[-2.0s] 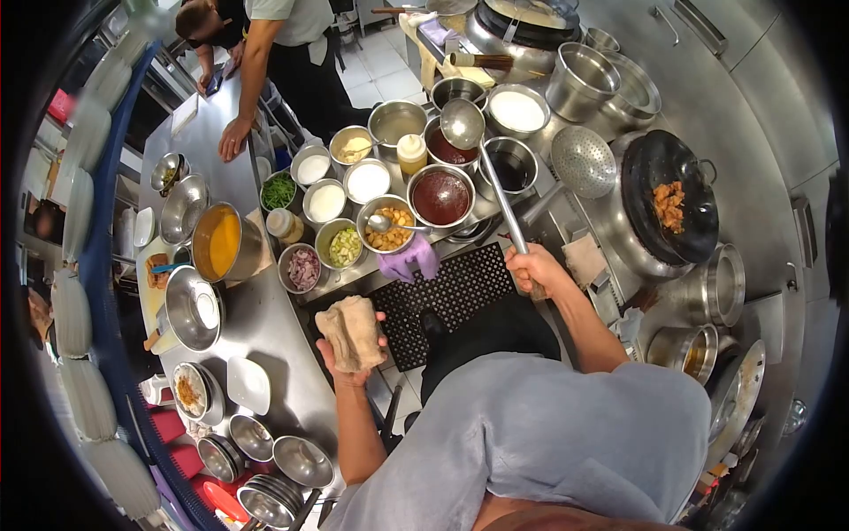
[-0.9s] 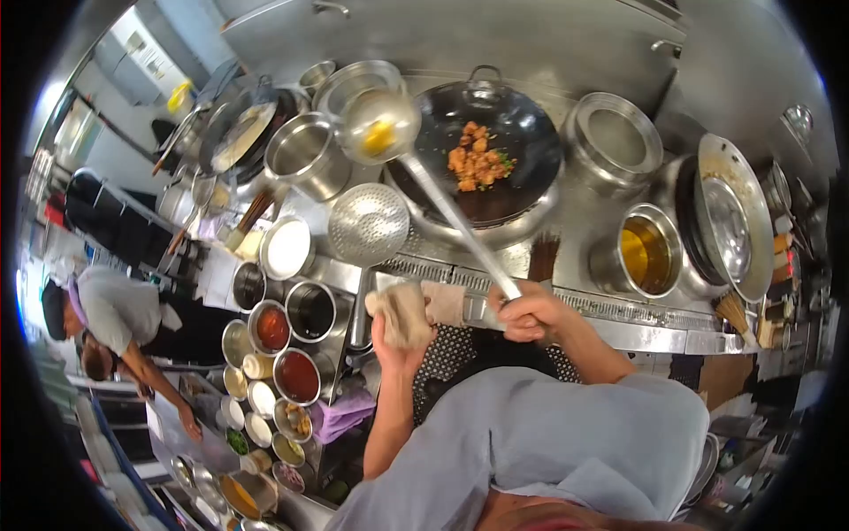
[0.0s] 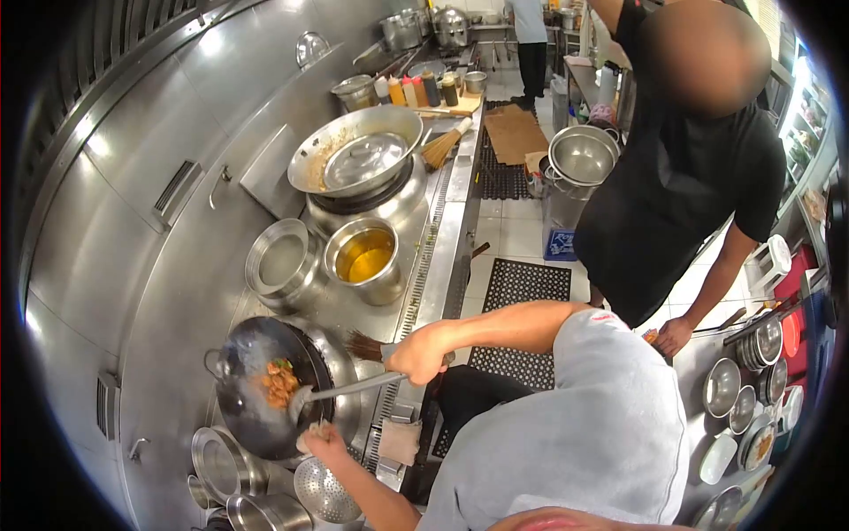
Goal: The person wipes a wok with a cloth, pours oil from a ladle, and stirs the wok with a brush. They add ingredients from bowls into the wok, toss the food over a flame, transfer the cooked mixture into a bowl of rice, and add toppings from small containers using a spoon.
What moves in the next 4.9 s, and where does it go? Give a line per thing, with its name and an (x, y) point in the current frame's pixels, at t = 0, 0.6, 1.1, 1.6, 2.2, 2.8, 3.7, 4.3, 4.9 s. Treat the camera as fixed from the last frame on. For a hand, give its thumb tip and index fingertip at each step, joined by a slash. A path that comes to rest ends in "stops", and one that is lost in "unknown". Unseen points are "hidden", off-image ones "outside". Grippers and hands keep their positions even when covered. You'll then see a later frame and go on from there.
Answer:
long steel ladle: (342, 390) (320, 384) (331, 390) (290, 388) (287, 387) (273, 390) (306, 397) (294, 356) (331, 408)
beige folded cloth: (313, 437) (318, 442) (318, 434) (342, 453) (343, 448) (311, 437) (315, 439) (324, 446) (335, 449)
black wok: (269, 386) (273, 379) (273, 384) (289, 399) (284, 397) (269, 390) (280, 393) (272, 396) (285, 391)
fried meat pieces with greens: (277, 384) (276, 387) (276, 390) (260, 389) (242, 388) (262, 403) (279, 399) (254, 397) (294, 415)
left hand: (306, 426)/(311, 423) (303, 437)/(308, 437) (307, 429)/(313, 436) (333, 442)/(346, 449) (342, 435)/(338, 437) (302, 431)/(308, 427) (307, 432)/(311, 427) (329, 439)/(323, 439) (333, 445)/(336, 442)
right hand: (423, 375)/(415, 369) (388, 380)/(387, 379) (406, 369)/(395, 367) (356, 370)/(348, 363) (356, 375)/(336, 365) (328, 388)/(306, 378) (367, 362)/(337, 364) (340, 361)/(334, 359) (405, 401)/(419, 414)

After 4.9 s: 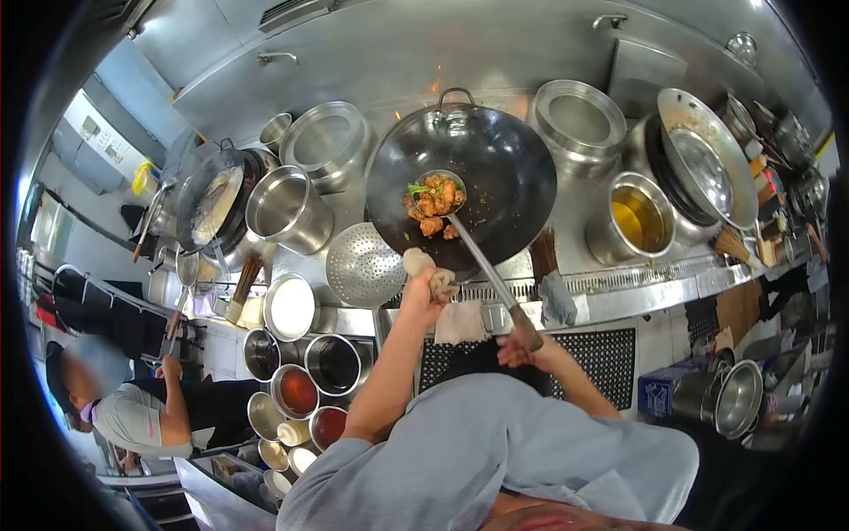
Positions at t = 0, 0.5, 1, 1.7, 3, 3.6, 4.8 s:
long steel ladle: (474, 248) (467, 242) (466, 208) (491, 351) outside outside (543, 366)
beige folded cloth: (428, 272) (427, 279) (438, 282) (504, 423) hidden (494, 466) (521, 433)
black wok: (462, 186) (462, 181) (449, 191) (469, 354) (462, 480) (482, 401) (526, 344)
fried meat pieces with greens: (435, 202) (431, 196) (429, 163) (395, 367) outside stops
left hand: (432, 269)/(437, 271) (435, 272)/(439, 281) (450, 281)/(454, 283) (519, 415)/(511, 408) (480, 494)/(487, 491) (507, 464)/(517, 458) (528, 428)/(533, 423)
right hand: (516, 330)/(501, 344) (523, 313)/(494, 325) (502, 249)/(494, 250) (582, 332)/(564, 345) outside (556, 523)/(530, 521) (589, 376)/(578, 378)

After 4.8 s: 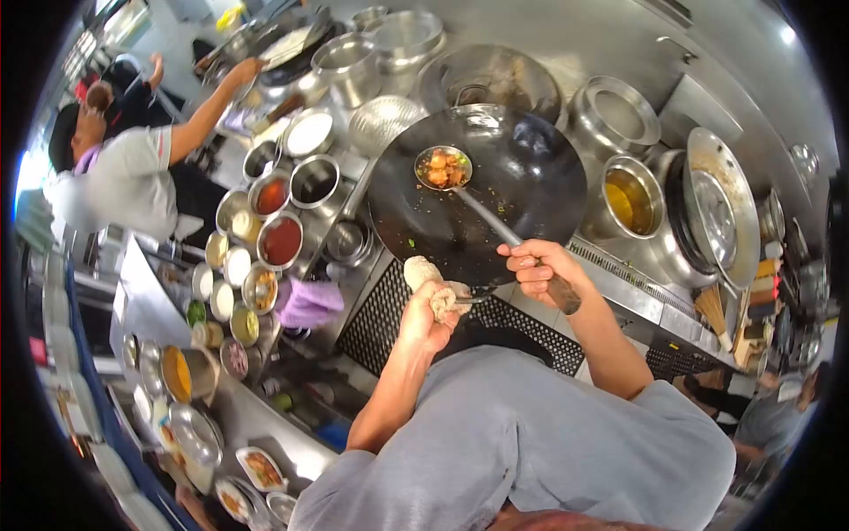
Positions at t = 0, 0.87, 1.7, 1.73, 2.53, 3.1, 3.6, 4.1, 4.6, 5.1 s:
long steel ladle: (482, 212) (255, 485) (216, 477) (226, 476) (316, 300) (636, 113) (633, 105) (566, 63) (572, 162) (559, 175)
beige folded cloth: (432, 285) (406, 400) (352, 463) (350, 464) (319, 418) (435, 138) (444, 109) (439, 141) (399, 178) (448, 168)
black wok: (478, 195) (392, 273) (316, 346) (313, 349) (301, 291) (489, 97) (492, 87) stops
left hand: (441, 283)/(449, 283) (417, 398)/(409, 385) (358, 468)/(345, 448) (358, 469)/(344, 450) (336, 422)/(330, 407) (439, 134)/(441, 136) (450, 107)/(451, 110) (431, 127)/(454, 144) (401, 161)/(417, 189) (445, 150)/(473, 179)
right hand: (517, 250)/(507, 251) (313, 456)/(309, 452) (279, 463)/(257, 454) (284, 458)/(262, 449) (441, 361)/(426, 334) (617, 186)/(629, 172) (645, 120)/(641, 122) (603, 103)/(582, 94) (546, 238)/(571, 224) (521, 224)/(544, 213)

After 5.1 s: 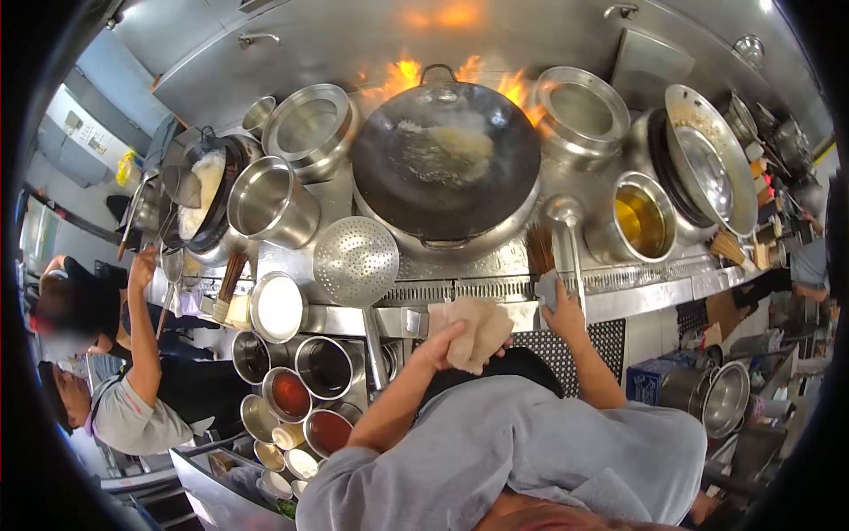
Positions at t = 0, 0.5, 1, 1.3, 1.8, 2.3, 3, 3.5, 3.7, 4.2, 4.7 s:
beige folded cloth: (472, 332) (403, 344) (381, 340) (423, 242) (414, 237) (371, 252) (424, 258) (384, 263) (410, 253) (418, 236) (419, 235)
black wok: (446, 159) (446, 159) (446, 159) (445, 157) (441, 153) (430, 175) (455, 147) (430, 179) (436, 168) (441, 157) (441, 158)
bamboo wok brush with wrapped handle: (544, 269) (453, 190) (475, 167) (427, 190) (419, 159) (565, 174) (501, 286) (553, 255) (607, 117) (423, 145) (506, 28)
left hand: (466, 326)/(497, 319) (380, 344)/(411, 318) (363, 340)/(391, 322) (424, 228)/(440, 234) (427, 235)/(423, 233) (384, 251)/(381, 248) (448, 276)/(400, 240) (402, 272)/(381, 254) (424, 254)/(406, 244) (428, 233)/(413, 230) (432, 233)/(416, 232)
right hand: (546, 306)/(561, 281) (477, 195)/(472, 173) (498, 175)/(506, 161) (443, 212)/(447, 195) (425, 187)/(427, 180) (566, 214)/(576, 209) (523, 282)/(507, 293) (575, 270)/(563, 272) (639, 147)/(634, 137) (425, 169)/(437, 160) (498, 43)/(511, 41)

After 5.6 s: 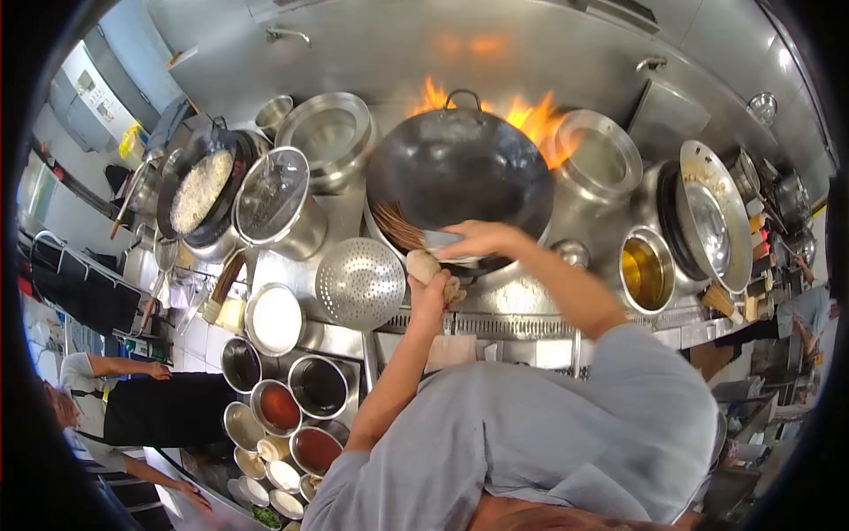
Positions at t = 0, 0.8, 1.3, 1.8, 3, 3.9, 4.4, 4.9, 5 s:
beige folded cloth: (431, 273) (432, 268) (433, 376) (425, 459) hidden hidden (520, 513) outside outside
black wok: (459, 187) (456, 193) (437, 197) stops
bamboo wok brush with wrapped handle: (418, 235) (542, 136) (568, 127) (542, 319) (546, 321) (546, 321) hidden hidden hidden
left hand: (447, 270)/(432, 267) (439, 266)/(415, 263) (419, 375)/(439, 354) (415, 465)/(426, 433) (462, 495)/(452, 488) (507, 508)/(496, 505) (525, 510)/(517, 508) outside outside
right hand: (450, 252)/(448, 233) (534, 160)/(536, 143) (580, 162)/(581, 152) (538, 351)/(554, 324) (505, 382)/(503, 375) (513, 380)/(518, 377) (498, 373)/(499, 364) (448, 413)/(443, 404) (435, 427)/(430, 419)

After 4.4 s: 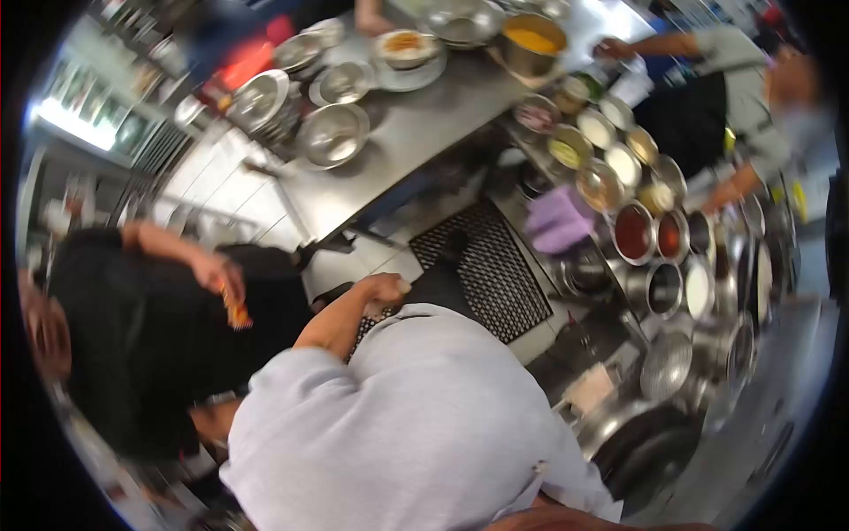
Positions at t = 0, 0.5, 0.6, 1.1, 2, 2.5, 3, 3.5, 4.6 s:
beige folded cloth: (391, 295) (445, 170) (433, 139) (418, 111) (430, 131) (485, 189) (487, 176) (489, 181) (522, 166)
steel bowl of rice with orange topping: (406, 48) (406, 48) (406, 48) (422, 60) (437, 57) (509, 113) (517, 103) (526, 116) (564, 110)
small metal spoon: hidden hidden hidden hidden hidden hidden hidden (651, 92) (638, 73)
left hand: (395, 306)/(397, 295) (455, 164)/(453, 140) (439, 129)/(437, 113) (405, 84)/(406, 84) (416, 97)/(420, 101) (478, 155)/(473, 158) (485, 146)/(478, 147) (489, 152)/(485, 153) (525, 140)/(521, 140)
right hand: (523, 395)/(526, 400) (544, 341)/(551, 343) (547, 324)/(555, 325) (521, 191)/(517, 188) (550, 156)/(538, 151) (644, 156)/(655, 152) (649, 133)/(647, 134) (656, 117)/(651, 120) (642, 96)/(636, 101)

